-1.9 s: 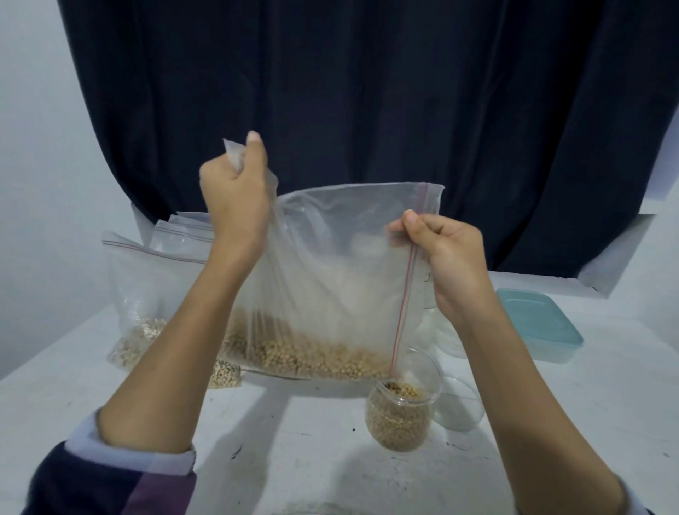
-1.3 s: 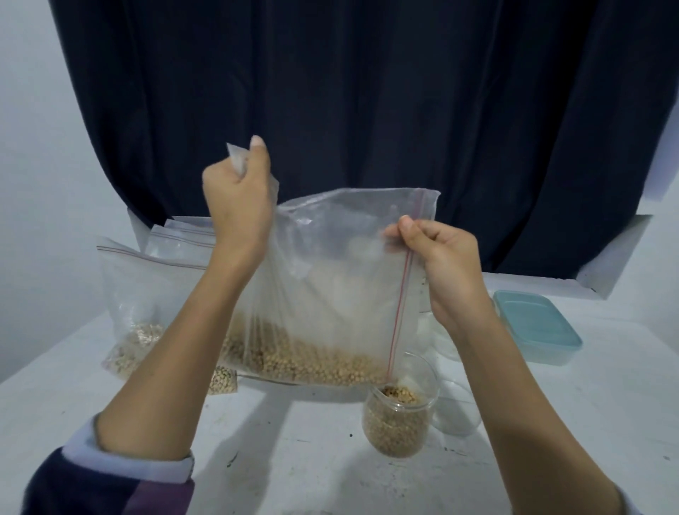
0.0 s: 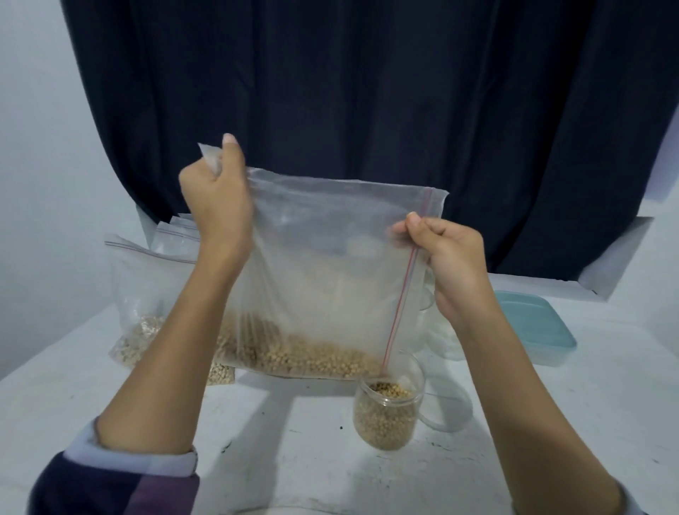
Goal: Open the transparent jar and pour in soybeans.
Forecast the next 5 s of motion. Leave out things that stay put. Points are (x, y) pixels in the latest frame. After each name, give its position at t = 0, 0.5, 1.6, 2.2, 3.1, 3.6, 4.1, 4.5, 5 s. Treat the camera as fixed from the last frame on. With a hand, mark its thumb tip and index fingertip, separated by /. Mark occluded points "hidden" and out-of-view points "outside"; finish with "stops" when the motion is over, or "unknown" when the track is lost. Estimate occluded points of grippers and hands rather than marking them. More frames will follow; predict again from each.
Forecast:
left hand: (233, 137)/(225, 181) (258, 141)/(249, 189) (253, 135)/(243, 177) (250, 130)/(241, 175) (249, 135)/(239, 182) (263, 131)/(246, 174) (253, 128)/(237, 171) (245, 113)/(232, 161) (258, 114)/(241, 162)

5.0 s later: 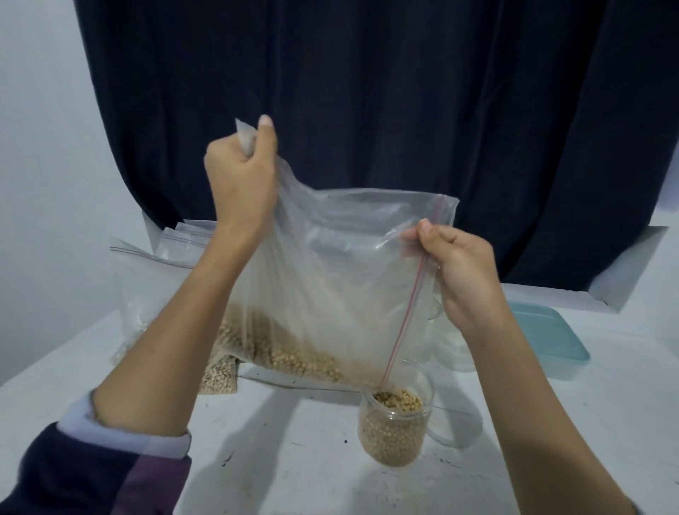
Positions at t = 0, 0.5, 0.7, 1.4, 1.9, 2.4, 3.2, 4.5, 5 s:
left hand: (266, 119)/(249, 166) (277, 123)/(257, 169) (264, 117)/(245, 162) (263, 125)/(246, 171) (268, 131)/(252, 177) (266, 125)/(249, 171) (276, 125)/(258, 171) stops
right hand: (417, 224)/(403, 233) (417, 224)/(402, 233) (424, 220)/(410, 228) (413, 218)/(400, 228) (413, 223)/(400, 233) (418, 225)/(406, 235) (413, 224)/(399, 234) (430, 222)/(417, 231) (428, 221)/(415, 231)

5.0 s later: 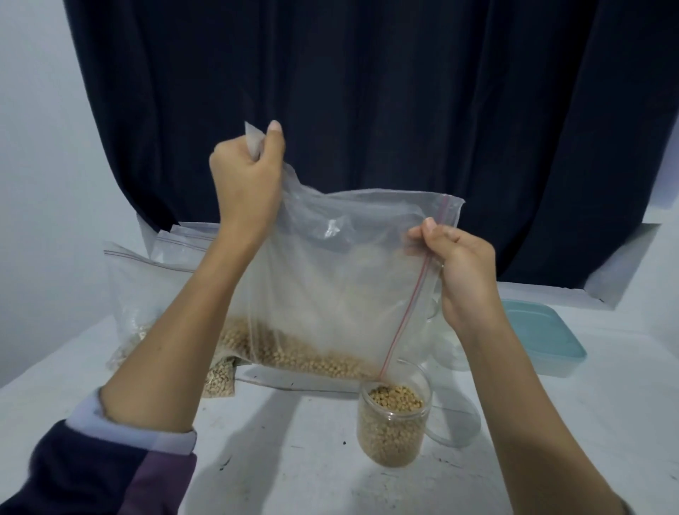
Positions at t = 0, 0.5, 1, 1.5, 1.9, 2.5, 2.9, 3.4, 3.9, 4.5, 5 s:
left hand: (274, 124)/(252, 169) (269, 117)/(250, 168) (269, 116)/(249, 165) (273, 116)/(253, 164) (273, 118)/(261, 173) (273, 120)/(259, 175) (277, 118)/(255, 167) (283, 118)/(261, 167) (280, 113)/(262, 167) stops

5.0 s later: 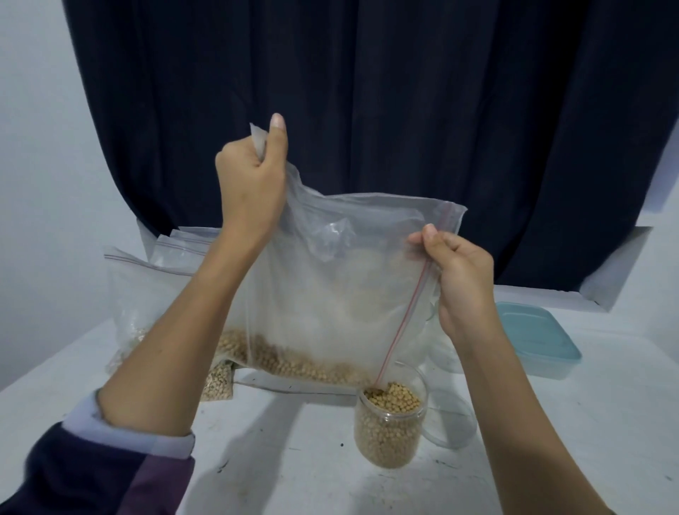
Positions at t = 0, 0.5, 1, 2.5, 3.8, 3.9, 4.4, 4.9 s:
left hand: (276, 117)/(260, 173) (280, 119)/(264, 174) (281, 116)/(265, 171) (304, 108)/(280, 160) (302, 102)/(280, 156) (306, 101)/(281, 155) (307, 104)/(283, 160) (304, 112)/(284, 167)
right hand: (423, 228)/(409, 238) (423, 228)/(409, 238) (429, 229)/(414, 239) (438, 231)/(423, 242) stops

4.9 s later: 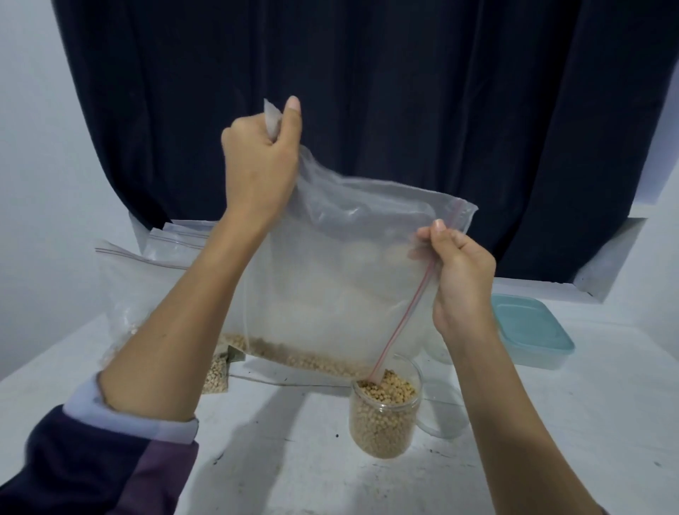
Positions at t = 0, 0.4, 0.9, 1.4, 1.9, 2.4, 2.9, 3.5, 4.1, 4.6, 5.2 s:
clear zip bag with red seal for soybeans: (339, 276) (340, 276) (341, 278) (347, 273) (346, 275) (351, 270) (349, 273) (351, 272) (351, 264) (358, 269) (364, 261)
left hand: (294, 98)/(274, 155) (298, 97)/(276, 151) (302, 97)/(280, 152) (309, 98)/(285, 153) (315, 86)/(290, 141) (318, 83)/(299, 140) (319, 89)/(300, 142) (332, 99)/(293, 144) (287, 213)/(293, 157) (295, 258)/(293, 216) (293, 189)/(278, 224)
right hand: (433, 222)/(416, 231) (432, 223)/(415, 232) (434, 223)/(418, 232) (441, 225)/(423, 233) (440, 221)/(424, 230) (447, 222)/(430, 230) (445, 223)/(428, 231) (449, 229)/(434, 236) (448, 231)/(434, 238) (453, 236)/(442, 243) (465, 233)/(446, 240)

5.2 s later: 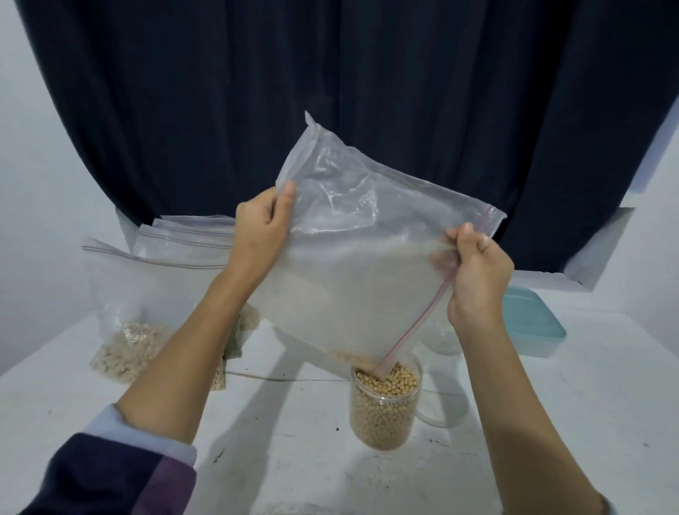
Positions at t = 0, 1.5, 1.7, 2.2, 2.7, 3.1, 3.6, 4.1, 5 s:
clear zip bag with red seal for soybeans: (363, 255) (374, 242) (374, 239) (372, 238) (370, 242) (378, 244) (460, 238) (552, 279) (563, 498)
left hand: (289, 182)/(275, 218) (306, 163)/(294, 204) (306, 158)/(293, 199) (306, 159)/(293, 200) (347, 149)/(324, 179) (354, 152)/(334, 181) (370, 273)/(400, 200) (558, 342)/(535, 279) (477, 388)/(460, 378)
right hand: (463, 225)/(445, 232) (479, 225)/(462, 231) (481, 222)/(462, 227) (473, 227)/(454, 232) (466, 233)/(460, 237) (472, 241)/(471, 243) (544, 248)/(550, 239) (667, 259)/(627, 252) (581, 395)/(564, 387)

